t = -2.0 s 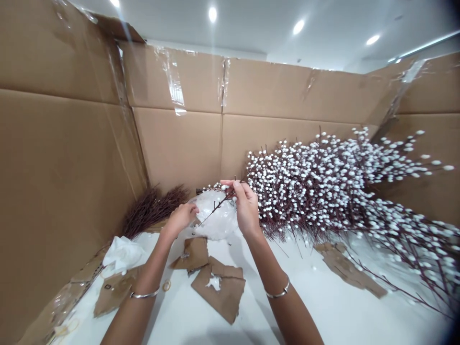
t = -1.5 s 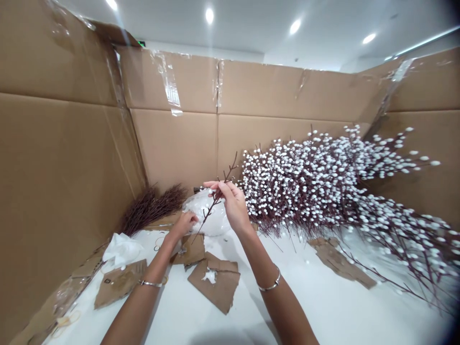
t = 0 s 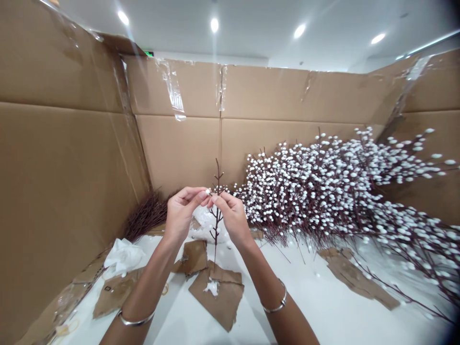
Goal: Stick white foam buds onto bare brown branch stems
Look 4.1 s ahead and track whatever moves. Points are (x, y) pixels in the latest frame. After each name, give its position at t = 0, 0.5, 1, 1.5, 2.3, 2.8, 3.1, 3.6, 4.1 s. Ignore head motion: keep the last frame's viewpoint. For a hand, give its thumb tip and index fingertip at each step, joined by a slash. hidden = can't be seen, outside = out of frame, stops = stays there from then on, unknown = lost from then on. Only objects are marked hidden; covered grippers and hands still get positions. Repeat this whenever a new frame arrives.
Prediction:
brown branch stem with white buds: (217, 213) (216, 214) (214, 209) (223, 206) (218, 196) (212, 199) (207, 200) stops
left hand: (206, 193)/(204, 190) (207, 195)/(206, 192) (207, 193)/(205, 191) (202, 197)/(204, 199) (202, 227)/(202, 222) (203, 208)/(201, 207) (202, 193)/(200, 189) stops
right hand: (214, 197)/(208, 209) (212, 197)/(208, 210) (212, 195)/(207, 207) (224, 187)/(215, 193) (220, 190)/(210, 193) (213, 193)/(204, 196) (209, 197)/(202, 201) (208, 198)/(201, 206) (207, 198)/(201, 208)

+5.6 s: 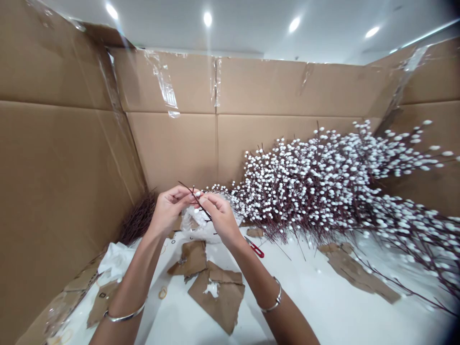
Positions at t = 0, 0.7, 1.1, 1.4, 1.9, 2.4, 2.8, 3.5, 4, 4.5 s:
brown branch stem with white buds: (201, 205) (211, 200) (209, 200) (207, 198) (206, 198) (206, 198) (207, 199) (205, 199) (206, 196) (193, 214)
left hand: (196, 196)/(195, 195) (199, 227)/(198, 223) (201, 228)/(199, 225) (197, 205)/(196, 208) (201, 194)/(197, 191) (203, 195)/(199, 195) (199, 196)/(198, 196) (199, 197)/(199, 199) (197, 193)/(200, 188) (189, 189)/(189, 188)
right hand: (201, 198)/(193, 209) (211, 192)/(205, 200) (210, 194)/(203, 202) (209, 195)/(203, 203) (209, 195)/(203, 203) (211, 195)/(207, 205) (209, 196)/(205, 205) (208, 197)/(203, 203) (211, 194)/(205, 200) (205, 197)/(200, 195)

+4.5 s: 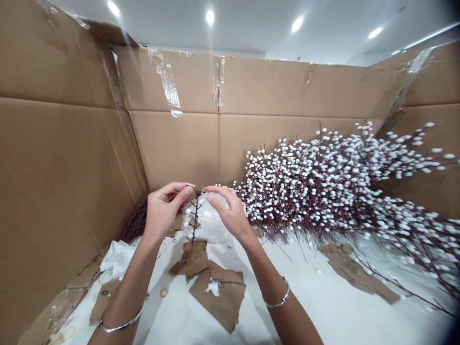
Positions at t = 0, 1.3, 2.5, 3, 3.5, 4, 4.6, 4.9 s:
brown branch stem with white buds: (196, 213) (219, 226) (218, 228) (217, 229) (221, 228) (223, 233) (226, 244) (230, 246)
white foam bud: hidden hidden (206, 190) (207, 193) (210, 190) (207, 195) (204, 201) (204, 204)
left hand: (192, 189)/(192, 188) (201, 205)/(200, 205) (206, 193)/(203, 191) (203, 191)/(204, 189) (201, 228)/(199, 227) (199, 219)/(198, 220) (206, 197)/(202, 190) (204, 197)/(203, 192)
right hand: (208, 196)/(203, 194) (213, 193)/(209, 198) (212, 195)/(210, 200) (212, 194)/(210, 198) (215, 193)/(212, 197) (213, 195)/(212, 204) (208, 200)/(210, 209) (208, 203)/(210, 212)

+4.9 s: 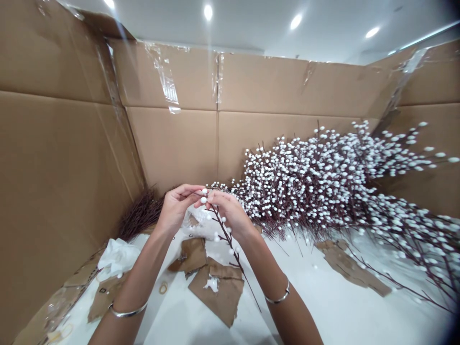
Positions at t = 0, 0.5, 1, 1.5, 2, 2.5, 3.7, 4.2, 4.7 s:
brown branch stem with white buds: (229, 241) (237, 242) (236, 242) (235, 243) (234, 243) (268, 189) hidden hidden hidden
left hand: (203, 193)/(202, 189) (205, 196)/(205, 193) (206, 195)/(205, 193) (205, 197)/(204, 194) (205, 199)/(204, 196) (189, 187)/(196, 184) (204, 229)/(203, 222) unknown
right hand: (208, 200)/(210, 208) (210, 203)/(213, 210) (208, 202)/(211, 210) (207, 204)/(210, 212) (207, 204)/(209, 212) (262, 161)/(257, 165) (434, 175)/(428, 177) (394, 203)/(383, 204) (224, 246)/(220, 245)

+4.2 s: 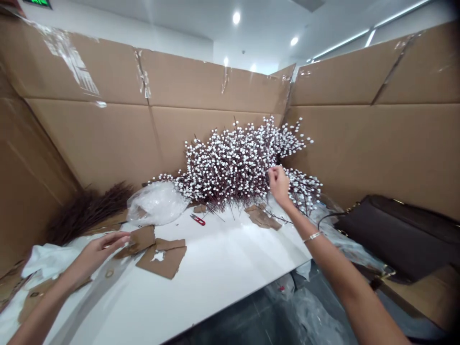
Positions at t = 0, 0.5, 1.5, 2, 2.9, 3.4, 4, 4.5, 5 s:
right hand: (270, 171)/(268, 173) (165, 224)/(163, 224) (178, 217)/(191, 225) (183, 215)/(194, 223) (186, 214)/(195, 223) (184, 218)/(192, 225) (182, 224)/(190, 229) stops

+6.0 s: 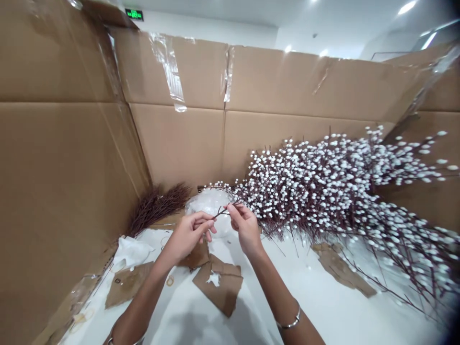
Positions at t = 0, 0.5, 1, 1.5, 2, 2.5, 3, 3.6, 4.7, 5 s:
bare brown branch stem: (224, 210) (216, 166) (210, 166) (209, 166) (208, 166) (206, 165) (188, 161) (187, 155) stops
narrow cardboard strip: (226, 268) (226, 268) (227, 263) (224, 266) (223, 267) (223, 259) (215, 201) (202, 192) stops
left hand: (217, 221)/(216, 222) (182, 208)/(184, 208) (179, 206)/(181, 207) (178, 206)/(180, 205) (178, 206)/(180, 205) (177, 205)/(178, 204) (173, 196)/(173, 197) stops
right hand: (229, 205)/(224, 208) (231, 266)/(231, 265) (233, 258)/(234, 265) (230, 264)/(230, 268) (229, 268)/(229, 272) (233, 257)/(232, 260) (219, 206)/(220, 207) (210, 203)/(206, 197) stops

